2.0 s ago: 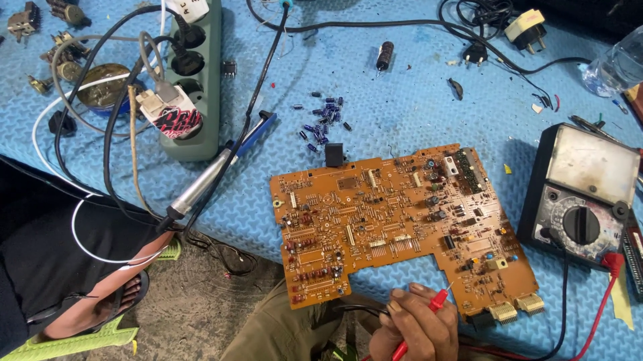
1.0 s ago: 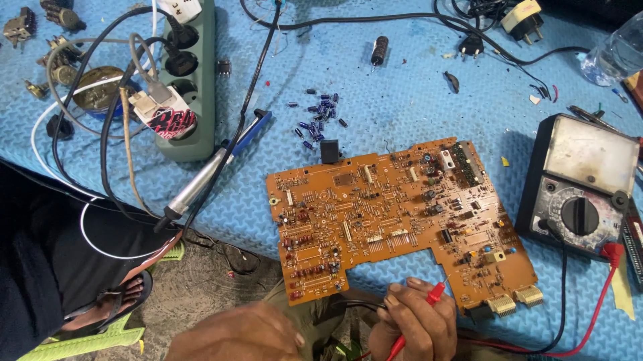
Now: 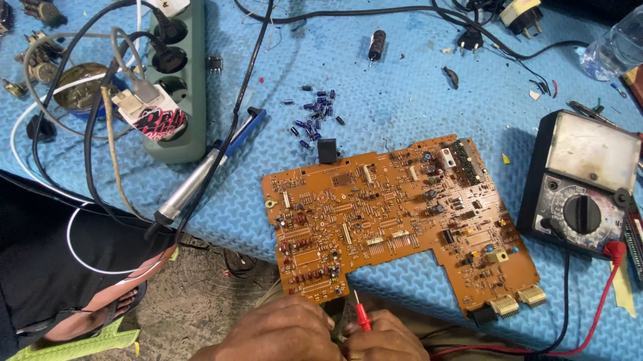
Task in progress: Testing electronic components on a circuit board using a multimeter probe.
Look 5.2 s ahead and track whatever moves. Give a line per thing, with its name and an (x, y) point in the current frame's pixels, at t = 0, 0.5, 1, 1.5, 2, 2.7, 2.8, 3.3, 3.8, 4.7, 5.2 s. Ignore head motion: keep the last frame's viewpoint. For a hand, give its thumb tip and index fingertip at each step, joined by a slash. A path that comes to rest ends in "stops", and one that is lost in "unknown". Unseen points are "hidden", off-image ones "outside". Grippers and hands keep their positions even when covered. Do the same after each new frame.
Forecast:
red multimeter probe: (364, 323) (442, 303) (445, 289) (404, 295) (407, 300) (402, 295) stops
black multimeter probe: (337, 275) (304, 248) (319, 216) (317, 217) (321, 221) (313, 210) (314, 213) (316, 215) stops
left hand: (301, 351)/(329, 343) (313, 250)/(319, 244) (329, 229)/(331, 216) (319, 221)/(317, 222) (323, 228)/(323, 227) (321, 214)/(321, 212) (322, 215)/(321, 214) (328, 218)/(325, 217) (330, 219)/(329, 216) stops
right hand: (358, 341)/(352, 336) (420, 335)/(418, 311) (422, 280)/(422, 243) (388, 283)/(392, 277) (406, 298)/(402, 289) (397, 287)/(395, 283) (396, 286)/(393, 282) (393, 287)/(393, 281) (394, 288)/(392, 282) (387, 285)/(389, 277) (390, 283)/(387, 282)

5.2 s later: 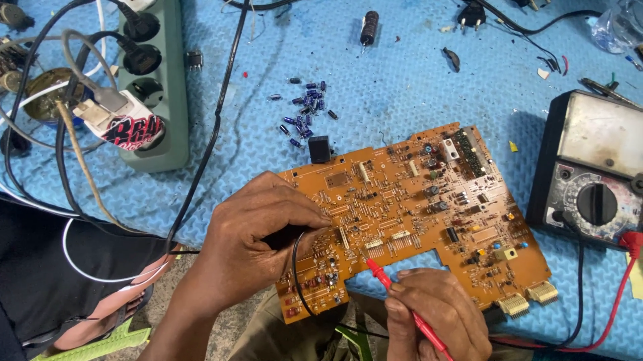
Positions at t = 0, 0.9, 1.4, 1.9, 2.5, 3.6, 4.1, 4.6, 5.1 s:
red multimeter probe: (406, 305) (401, 305) (426, 302) (429, 298) (424, 298) (427, 303) (429, 303) (422, 298) (422, 299)
right hand: (395, 296)/(392, 292) (386, 299)/(386, 293) (420, 292)/(417, 288) (419, 279)/(421, 281) (413, 281)/(411, 279) (416, 295)/(417, 286) (425, 293)/(421, 288) (414, 283)/(416, 280) (414, 283)/(412, 282)

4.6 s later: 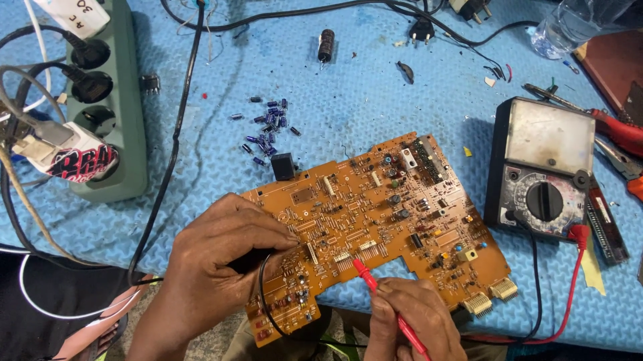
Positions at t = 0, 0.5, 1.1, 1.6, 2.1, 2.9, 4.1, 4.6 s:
right hand: (379, 292)/(381, 288) (378, 292)/(378, 290) (374, 287)/(375, 290) (382, 289)/(381, 291) (392, 310)/(395, 301) (384, 300)/(382, 299) (385, 292)/(380, 296) (397, 296)/(387, 300)

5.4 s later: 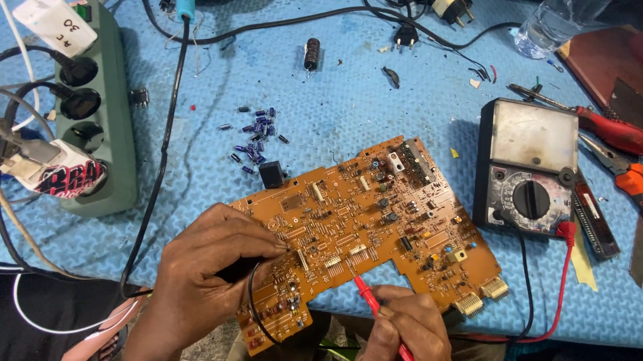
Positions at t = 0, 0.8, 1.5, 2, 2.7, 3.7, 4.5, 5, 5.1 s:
right hand: (388, 319)/(384, 308) (382, 325)/(379, 313) (376, 324)/(377, 312) (373, 324)/(375, 311) (371, 326)/(372, 310) stops

